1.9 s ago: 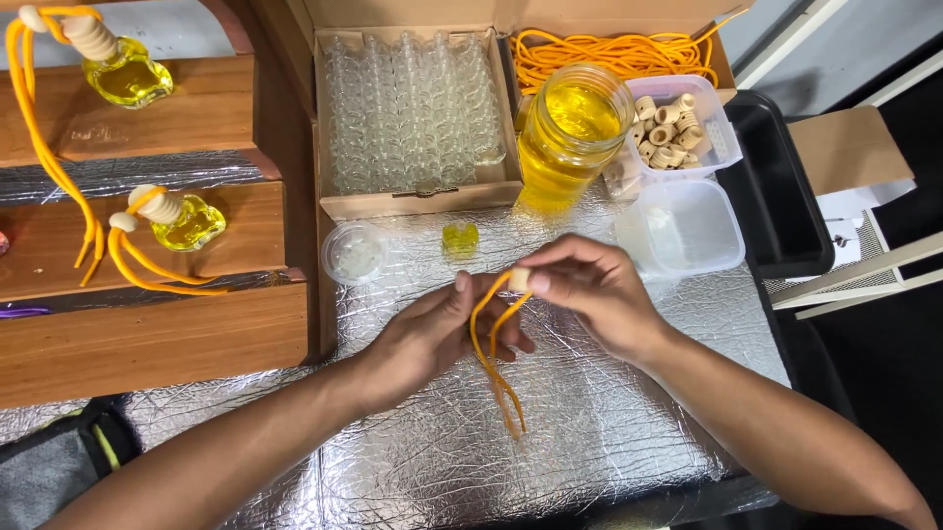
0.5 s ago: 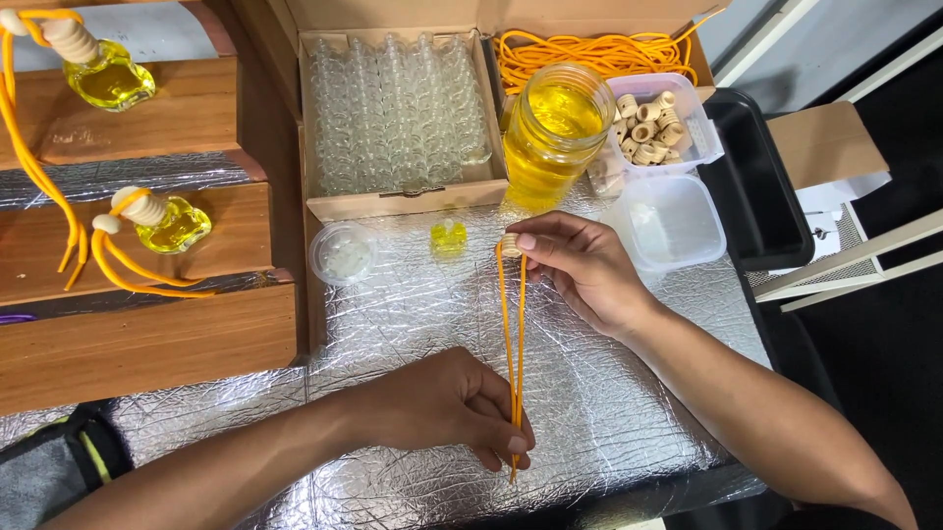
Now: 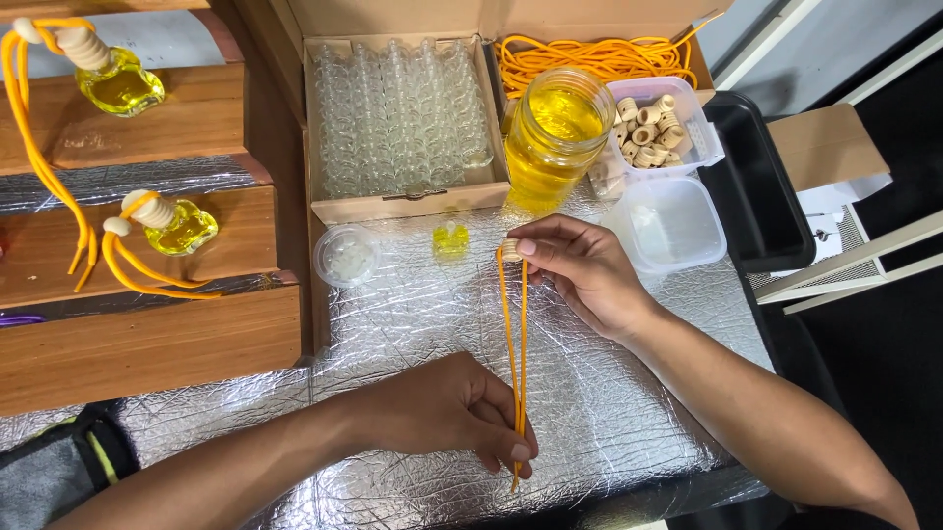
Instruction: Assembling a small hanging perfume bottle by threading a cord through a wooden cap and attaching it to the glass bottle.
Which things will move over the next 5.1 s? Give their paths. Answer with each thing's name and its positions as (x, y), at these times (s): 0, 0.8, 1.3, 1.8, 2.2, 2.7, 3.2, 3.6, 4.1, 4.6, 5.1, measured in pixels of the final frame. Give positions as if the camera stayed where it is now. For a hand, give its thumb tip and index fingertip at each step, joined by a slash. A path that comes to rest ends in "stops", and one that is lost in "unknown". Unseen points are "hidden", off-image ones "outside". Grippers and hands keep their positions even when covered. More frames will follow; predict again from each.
ribbed wooden cap: (511, 249) (494, 293) (495, 288) (498, 289) (497, 288) (501, 296) (514, 257) (515, 251) (517, 248) stops
orange cord: (517, 361) (501, 371) (500, 373) (500, 375) (501, 373) (497, 372) (509, 342) (516, 366) (516, 358) (515, 355) (517, 342)
left hand: (530, 452)/(534, 458) (477, 297)/(491, 279) (474, 300)/(491, 286) (475, 300)/(492, 284) (471, 302)/(490, 280) (482, 305)/(534, 319) (519, 380)/(522, 397) (526, 452)/(524, 472) (520, 484)/(530, 495) (520, 493)/(514, 506) (468, 302)/(471, 316)
right hand: (523, 254)/(517, 236) (504, 295)/(494, 278) (506, 293)/(496, 277) (507, 291)/(497, 274) (505, 291)/(497, 274) (515, 299)/(503, 282) (525, 264)/(520, 247) (527, 257)/(520, 240) (531, 253)/(523, 235) (534, 245)/(525, 229) (531, 242)/(523, 228)

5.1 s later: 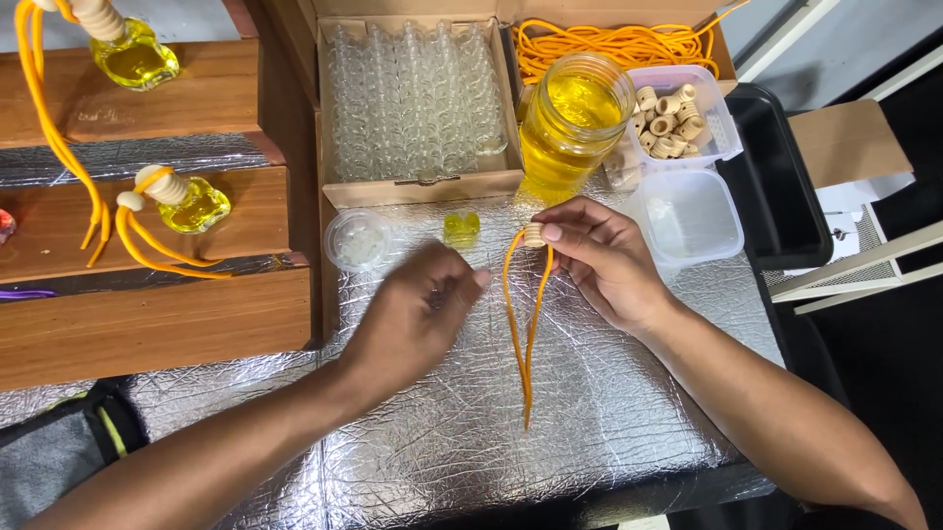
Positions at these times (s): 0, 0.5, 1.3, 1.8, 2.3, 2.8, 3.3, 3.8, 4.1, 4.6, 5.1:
ribbed wooden cap: (533, 234) (528, 239) (528, 238) (518, 240) (510, 250) (513, 249) (513, 249) (506, 251) (506, 249) (503, 252) (511, 252)
orange cord: (526, 331) (526, 332) (537, 310) (532, 309) (522, 316) (521, 308) (523, 299) (522, 294) (522, 296) stops
small glass bottle of yellow perfume: (461, 228) (461, 228) (500, 250) (515, 287) (500, 276) stops
left hand: (479, 289)/(481, 303) (480, 270)/(485, 249) (522, 323)/(522, 268) (520, 316)/(525, 308) (500, 293)/(498, 264) (507, 289)/(509, 267) (484, 262)/(507, 251) (489, 268)/(498, 273) (500, 279)/(496, 261) (488, 267)/(502, 262) (487, 266)/(500, 266)
right hand: (544, 230)/(536, 216) (541, 234)/(532, 222) (539, 238)/(534, 221) (528, 252)/(523, 232) (521, 259)/(512, 237) (523, 257)/(516, 237) (526, 260)/(517, 239) (516, 269)/(515, 243) stops

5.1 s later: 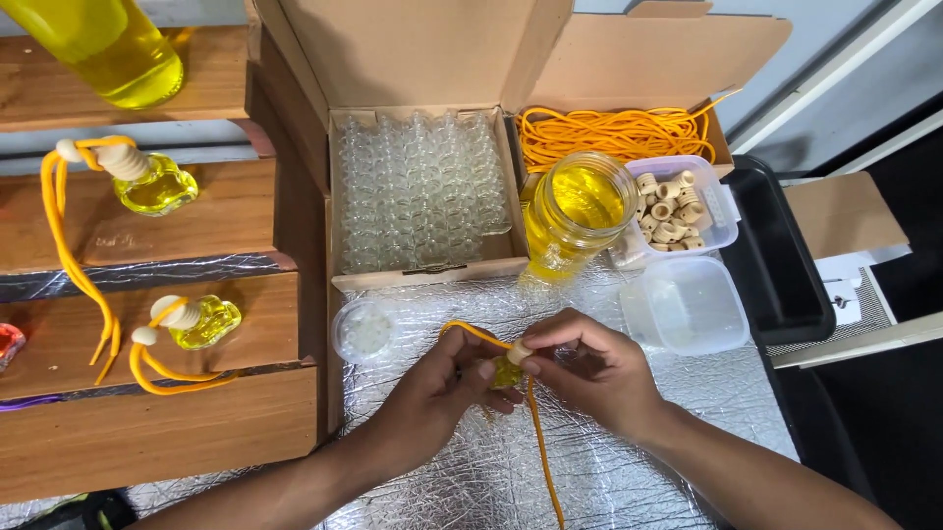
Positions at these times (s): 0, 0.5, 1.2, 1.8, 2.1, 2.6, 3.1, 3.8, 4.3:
orange cord: (533, 409) (536, 412) (546, 419) stops
small glass bottle of yellow perfume: (505, 372) (513, 375) (518, 386) (509, 379) (513, 386) (521, 385) (516, 386) (507, 380) (513, 386)
left hand: (495, 367)/(507, 362) (505, 383)/(509, 359) (510, 391)/(502, 378) (515, 400)/(507, 382) (509, 386)/(503, 388) (517, 397)/(531, 373) (501, 378)/(510, 369) (518, 398)/(513, 375) (499, 374)/(515, 373)
right hand: (528, 368)/(524, 346) (534, 364)/(532, 344) (530, 370)/(528, 348) (529, 375)/(530, 356) (530, 374)/(531, 356) (529, 380)/(531, 361) (538, 374)/(535, 353) (528, 375)/(543, 358) (526, 373)/(508, 354)

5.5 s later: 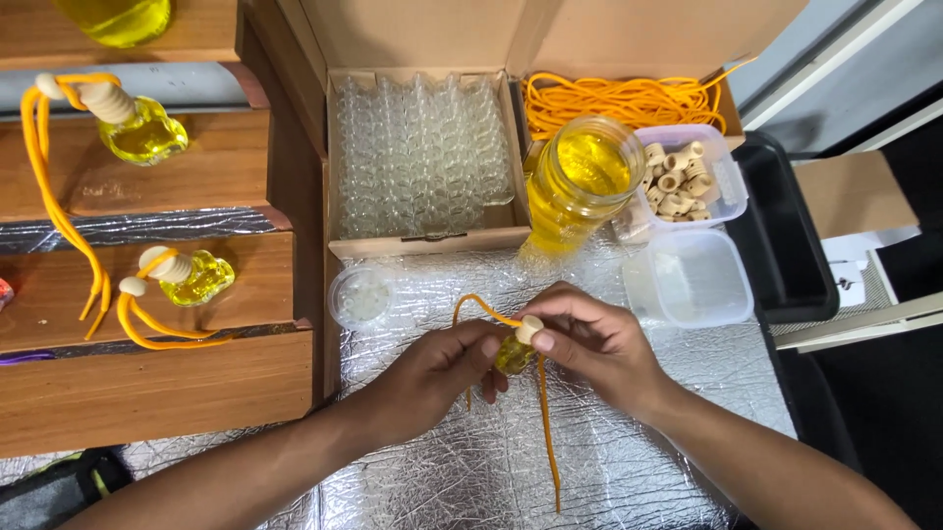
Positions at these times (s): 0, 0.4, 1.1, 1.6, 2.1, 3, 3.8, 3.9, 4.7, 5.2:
ribbed wooden cap: (529, 330) (525, 340) (520, 350) (527, 328) (513, 325) (516, 387) (515, 324) (508, 320) (502, 287) (495, 279)
orange cord: (542, 390) (545, 401) (542, 413) (537, 398) (532, 387) (506, 413) (541, 395) (542, 392) (539, 369) (535, 364)
small glass bottle of yellow perfume: (513, 353) (511, 359) (504, 362) (514, 343) (497, 343) (504, 364) (508, 337) (504, 335) (498, 301) (492, 295)
left hand: (496, 349)/(523, 357) (511, 371)/(513, 347) (516, 381)/(516, 355) (517, 370)/(514, 343) (513, 367)/(488, 347) (507, 383)/(498, 322) (496, 520)/(472, 499) (504, 520)/(479, 500) (500, 373)/(500, 362) (501, 374)/(498, 365)
right hand: (536, 342)/(520, 319) (527, 353)/(514, 330) (523, 364)/(512, 338) (533, 344)/(515, 313) (519, 367)/(529, 351) (512, 397)/(505, 342) (518, 355)/(505, 307) (514, 355)/(503, 306) (534, 318)/(519, 270) (533, 320)/(512, 280)

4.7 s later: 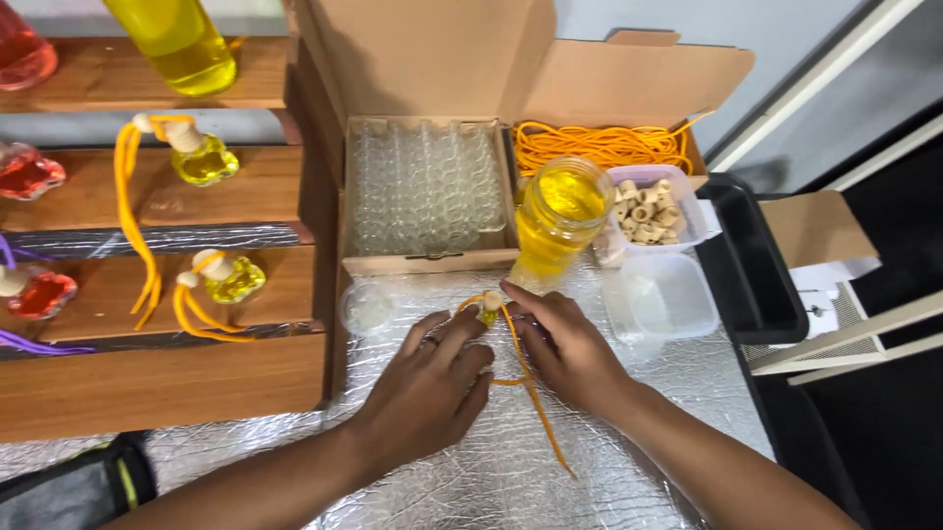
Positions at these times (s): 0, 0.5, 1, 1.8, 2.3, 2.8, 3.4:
orange cord: (523, 371) (518, 366) (517, 345) (500, 363) (490, 348) (491, 358) (487, 357)
left hand: (488, 373)/(488, 365) (489, 374)/(486, 366) (489, 383)/(491, 395) (460, 380)/(491, 356) (484, 359)/(482, 365) (482, 352)/(488, 345) (483, 348)/(491, 347)
right hand: (520, 328)/(507, 285) (519, 329)/(501, 294) (532, 404)/(526, 415) (516, 367)/(518, 358) (506, 360)/(509, 354) (502, 367)/(504, 364) (504, 367)/(498, 351)

